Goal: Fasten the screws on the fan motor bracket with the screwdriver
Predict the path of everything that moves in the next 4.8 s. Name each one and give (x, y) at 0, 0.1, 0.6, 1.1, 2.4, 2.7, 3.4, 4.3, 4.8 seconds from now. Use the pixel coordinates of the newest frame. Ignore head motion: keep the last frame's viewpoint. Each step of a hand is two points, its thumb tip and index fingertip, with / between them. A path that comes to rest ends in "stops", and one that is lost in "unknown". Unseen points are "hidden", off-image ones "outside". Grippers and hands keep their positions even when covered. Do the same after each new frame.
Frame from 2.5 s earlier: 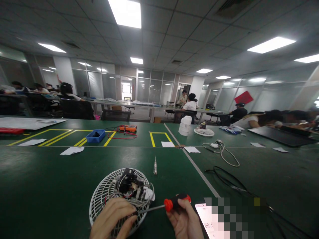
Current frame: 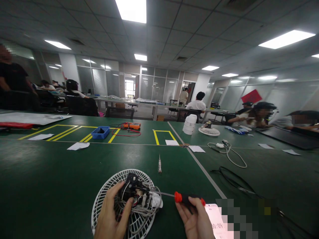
white fan grille with motor: (127, 202) (127, 203) (127, 203) (127, 203) (127, 203) (126, 205) (124, 209) stops
left hand: (129, 198)/(122, 183) (128, 198)/(122, 183) (128, 198)/(122, 183) (130, 198)/(123, 182) (132, 194)/(120, 176) (135, 194)/(120, 175) (135, 197)/(122, 173) (135, 198)/(125, 176) (136, 198)/(126, 178)
right hand: (187, 194)/(194, 199) (187, 194)/(194, 199) (187, 194)/(193, 199) (189, 189)/(192, 195) (190, 192)/(187, 188) (186, 188)/(185, 189) (189, 192)/(187, 187) (188, 192)/(189, 187) (185, 191)/(187, 187)

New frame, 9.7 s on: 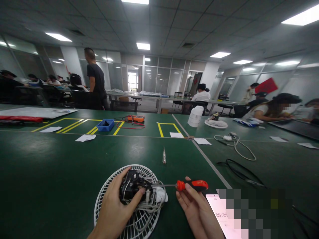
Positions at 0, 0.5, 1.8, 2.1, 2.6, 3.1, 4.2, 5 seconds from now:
right hand: (187, 182)/(187, 177) (186, 185)/(189, 176) (190, 180)/(193, 180) (191, 178)/(192, 181) (194, 178)/(192, 175) (191, 178)/(190, 176) (189, 180)/(192, 175) (194, 179)/(195, 177)

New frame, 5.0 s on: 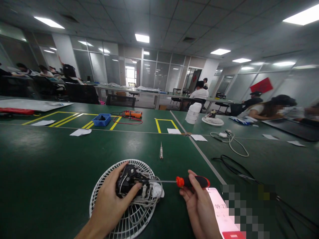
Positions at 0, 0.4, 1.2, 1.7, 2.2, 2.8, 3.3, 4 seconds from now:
right hand: (190, 173)/(191, 171) (190, 173)/(191, 170) (188, 173)/(189, 169) (187, 172)/(187, 170) (188, 173)/(189, 169) (187, 176)/(192, 169) (187, 179)/(190, 174) (188, 182)/(191, 173)

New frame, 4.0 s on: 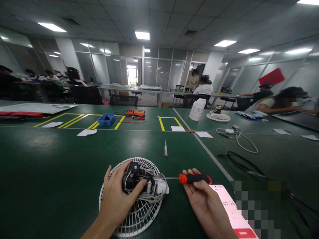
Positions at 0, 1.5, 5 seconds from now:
white fan grille with motor: (133, 192) (132, 192) (27, 197)
red and black screwdriver: (182, 179) (184, 183) (181, 186)
left hand: (142, 179)/(133, 162) (143, 179)/(134, 163) (107, 192)/(112, 187)
right hand: (194, 179)/(197, 170) (191, 169)/(196, 178) (177, 189)/(170, 171)

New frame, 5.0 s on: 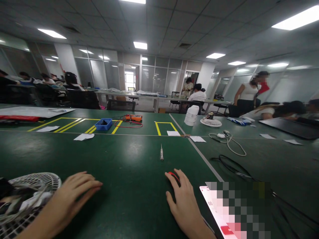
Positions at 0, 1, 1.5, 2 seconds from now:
left hand: (105, 194)/(109, 190) (153, 194)/(160, 184) unknown
right hand: (172, 191)/(166, 174) (171, 197)/(162, 185) (171, 199)/(159, 189) (169, 195)/(160, 192)

